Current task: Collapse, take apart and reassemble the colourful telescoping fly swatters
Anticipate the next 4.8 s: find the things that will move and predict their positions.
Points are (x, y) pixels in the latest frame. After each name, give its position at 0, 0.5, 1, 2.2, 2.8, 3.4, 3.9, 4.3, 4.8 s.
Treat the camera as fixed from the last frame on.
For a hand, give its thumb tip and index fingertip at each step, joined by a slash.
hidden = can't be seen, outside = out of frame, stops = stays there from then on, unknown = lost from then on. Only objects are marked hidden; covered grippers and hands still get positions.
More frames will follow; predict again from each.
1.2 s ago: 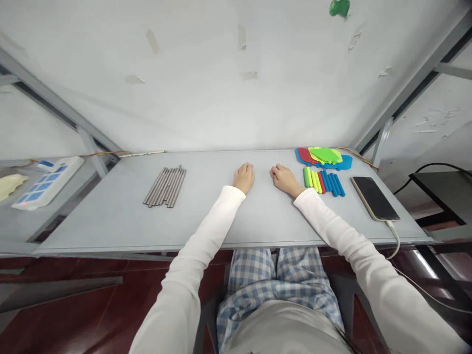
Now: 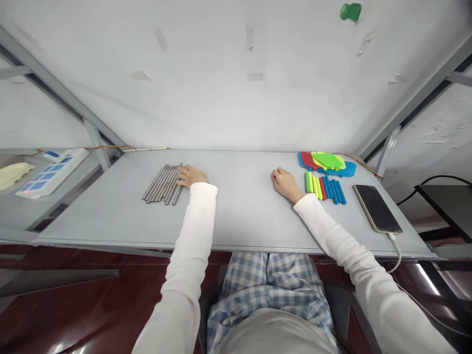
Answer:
green handle grip: (307, 183) (307, 183) hidden (279, 176) (279, 174) (279, 175) (277, 173) (276, 173) (265, 184)
telescoping metal rod: hidden hidden (234, 169) (254, 171) (254, 171) (253, 171) (253, 170) (254, 167) (244, 163)
left hand: (198, 173)/(190, 168) (204, 174)/(195, 169) (230, 158)/(230, 155) (238, 165)/(238, 165) (237, 166)/(237, 166) (236, 167)/(237, 166) (236, 165)/(236, 165) (249, 164)/(251, 163) (254, 165)/(255, 172)
right hand: (275, 176)/(273, 178) (275, 178)/(273, 179) (300, 174)/(300, 173) (282, 175)/(277, 174) (284, 173)/(277, 174) (282, 174)/(276, 173) (280, 173)/(275, 172) (278, 173)/(274, 172) (276, 172)/(274, 169)

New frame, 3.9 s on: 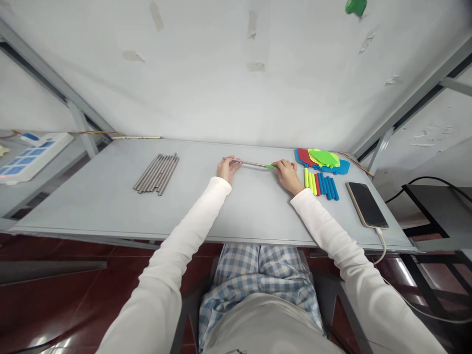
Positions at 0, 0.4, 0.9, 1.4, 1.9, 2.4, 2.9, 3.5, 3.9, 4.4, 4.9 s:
green handle grip: (274, 168) (273, 167) (261, 178) (236, 175) (226, 172) (230, 170) (226, 171) (224, 170) (223, 169) (223, 172) (224, 174)
telescoping metal rod: (249, 163) (250, 161) (241, 156) (239, 143) (261, 164) (265, 167) (261, 162) stops
green swatter head: (322, 157) (322, 157) (322, 157) (322, 156) (325, 150) (298, 157) (295, 149) (293, 148) (292, 148) (292, 150) (291, 152)
left hand: (232, 158)/(232, 158) (246, 157)/(247, 156) (251, 158)/(252, 165) (239, 154)/(245, 155) (250, 169)/(256, 164) (255, 171)/(261, 166) (252, 166)/(256, 161) (249, 164)/(253, 160) stops
right hand: (276, 168)/(272, 167) (274, 168)/(270, 167) (273, 167)/(271, 163) (318, 166)/(324, 159) (336, 154)/(334, 145) (308, 157)/(308, 157) (290, 156)/(291, 156) (289, 158)/(290, 156) (289, 158)/(290, 157) (287, 161)/(289, 158) (285, 162)/(285, 161)

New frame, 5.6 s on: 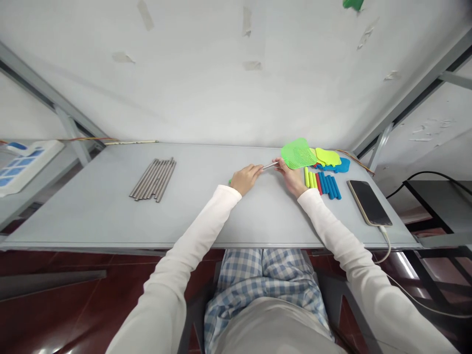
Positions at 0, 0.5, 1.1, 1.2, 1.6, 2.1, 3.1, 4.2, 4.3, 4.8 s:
green handle grip: (233, 180) (231, 177) (229, 182) (229, 182) (226, 180) (210, 172) (203, 171) (217, 176) (223, 179) (235, 182)
telescoping metal rod: (265, 167) (265, 165) (268, 165) (267, 166) (266, 165) (268, 158) (279, 159) (260, 165) (259, 167) (264, 167)
green swatter head: (298, 153) (301, 152) (309, 148) (309, 148) (307, 150) (331, 147) (361, 147) (308, 152) (299, 154) (293, 150)
left hand: (261, 171)/(262, 167) (260, 170)/(260, 166) (260, 173)/(258, 169) (262, 173)/(258, 170) (261, 171)/(257, 172) (244, 168)/(239, 171) (228, 162)/(227, 169) (241, 161)/(239, 170) (246, 163)/(244, 170) (266, 170)/(263, 168)
right hand: (280, 159)/(276, 160) (284, 157)/(283, 158) (291, 153)/(285, 154) (288, 155)/(282, 157) (286, 155)/(281, 157) (312, 144)/(307, 149) (329, 146)/(319, 150) (299, 151)/(286, 145) (292, 153)/(278, 147) (275, 155)/(260, 160)

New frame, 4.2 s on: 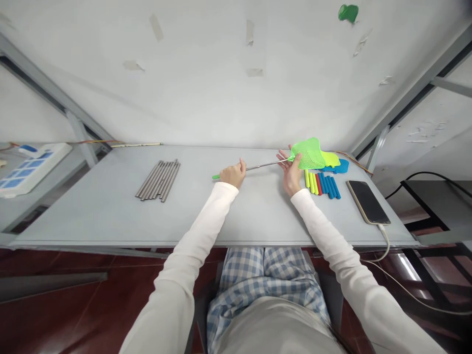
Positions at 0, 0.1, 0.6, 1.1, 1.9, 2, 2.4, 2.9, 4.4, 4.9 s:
green handle grip: (219, 177) (226, 180) (237, 182) (213, 176) (197, 173) (192, 173) (191, 174) hidden (111, 188) (107, 196)
telescoping metal rod: (261, 166) (260, 169) (265, 168) (273, 165) (276, 162) (276, 161) (276, 162) (275, 160) (123, 172) (124, 178)
green swatter head: (308, 153) (298, 156) (293, 152) (335, 154) (358, 150) (363, 150) (369, 149) (371, 135) (139, 145) (139, 159)
left hand: (242, 162)/(240, 172) (247, 164)/(245, 171) (267, 171)/(263, 169) (248, 170)/(245, 172) (241, 168)/(233, 172) (239, 167)/(230, 172) (238, 168)/(231, 172) (219, 177)/(216, 182) (126, 184)/(125, 184) (133, 178)/(130, 184)
right hand: (299, 153)/(286, 147) (292, 154)/(278, 149) (276, 156)/(261, 161) (320, 149)/(310, 152) (335, 148)/(325, 154) (339, 149)/(330, 153) (368, 148)/(362, 146) (355, 138)/(353, 134) (269, 174)/(266, 174) (300, 178)/(297, 177)

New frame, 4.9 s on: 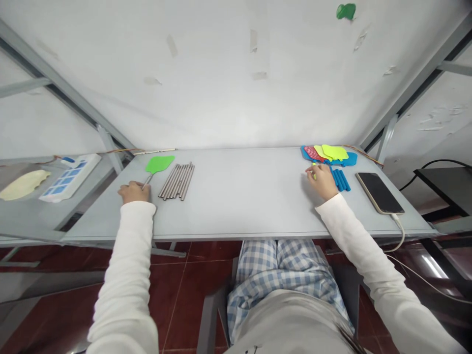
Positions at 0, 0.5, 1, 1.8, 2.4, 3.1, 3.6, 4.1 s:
yellow handle grip: (315, 170) (307, 175) (288, 174) (286, 166) (285, 163) (286, 162) (281, 165) (258, 173)
telescoping metal rod: hidden hidden (209, 171) (254, 160) (256, 159) (257, 159) (256, 162) (261, 146)
left hand: (155, 180)/(153, 186) (195, 183)/(189, 177) (218, 180)/(215, 177) (256, 157)/(257, 157) (258, 157)/(258, 158) (259, 156)/(260, 158) (273, 161)/(275, 164) (261, 156)/(264, 157)
right hand: (308, 172)/(305, 172) (307, 183)/(301, 177) (292, 178)/(290, 174) (291, 168)/(285, 165) (291, 165)/(284, 163) (291, 162)/(285, 161) (287, 162)/(283, 160) (324, 157)/(330, 154)

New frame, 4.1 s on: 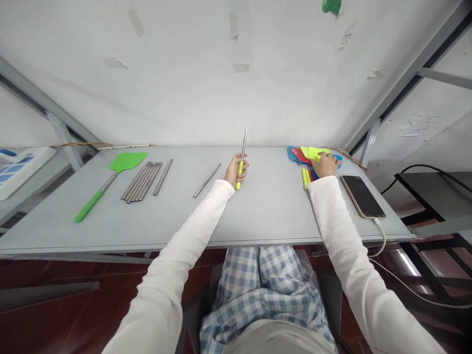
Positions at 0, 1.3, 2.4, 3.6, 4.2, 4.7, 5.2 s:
yellow handle grip: (240, 174) (249, 171) (237, 169) (186, 196) stops
telescoping metal rod: (244, 145) (268, 160) (253, 157) (193, 174) stops
yellow swatter head: (319, 153) (298, 141) (279, 132) (200, 155) stops
telescoping metal rod: (207, 180) (207, 180) (207, 180) (239, 175) (245, 162) stops
yellow handle grip: (305, 178) hidden hidden (278, 173) (275, 170) (277, 169) (271, 173)
left hand: (244, 156)/(247, 157) (255, 171)/(260, 164) (240, 166)/(243, 163) (239, 178)/(239, 173) (249, 161)/(246, 161) (249, 161)/(245, 160) (262, 166)/(258, 165)
right hand: (311, 159)/(316, 157) (287, 151)/(290, 150) (280, 156)/(280, 156) (279, 175)/(276, 172) (276, 171)/(272, 168) (278, 169)/(273, 166) (270, 173)/(267, 169)

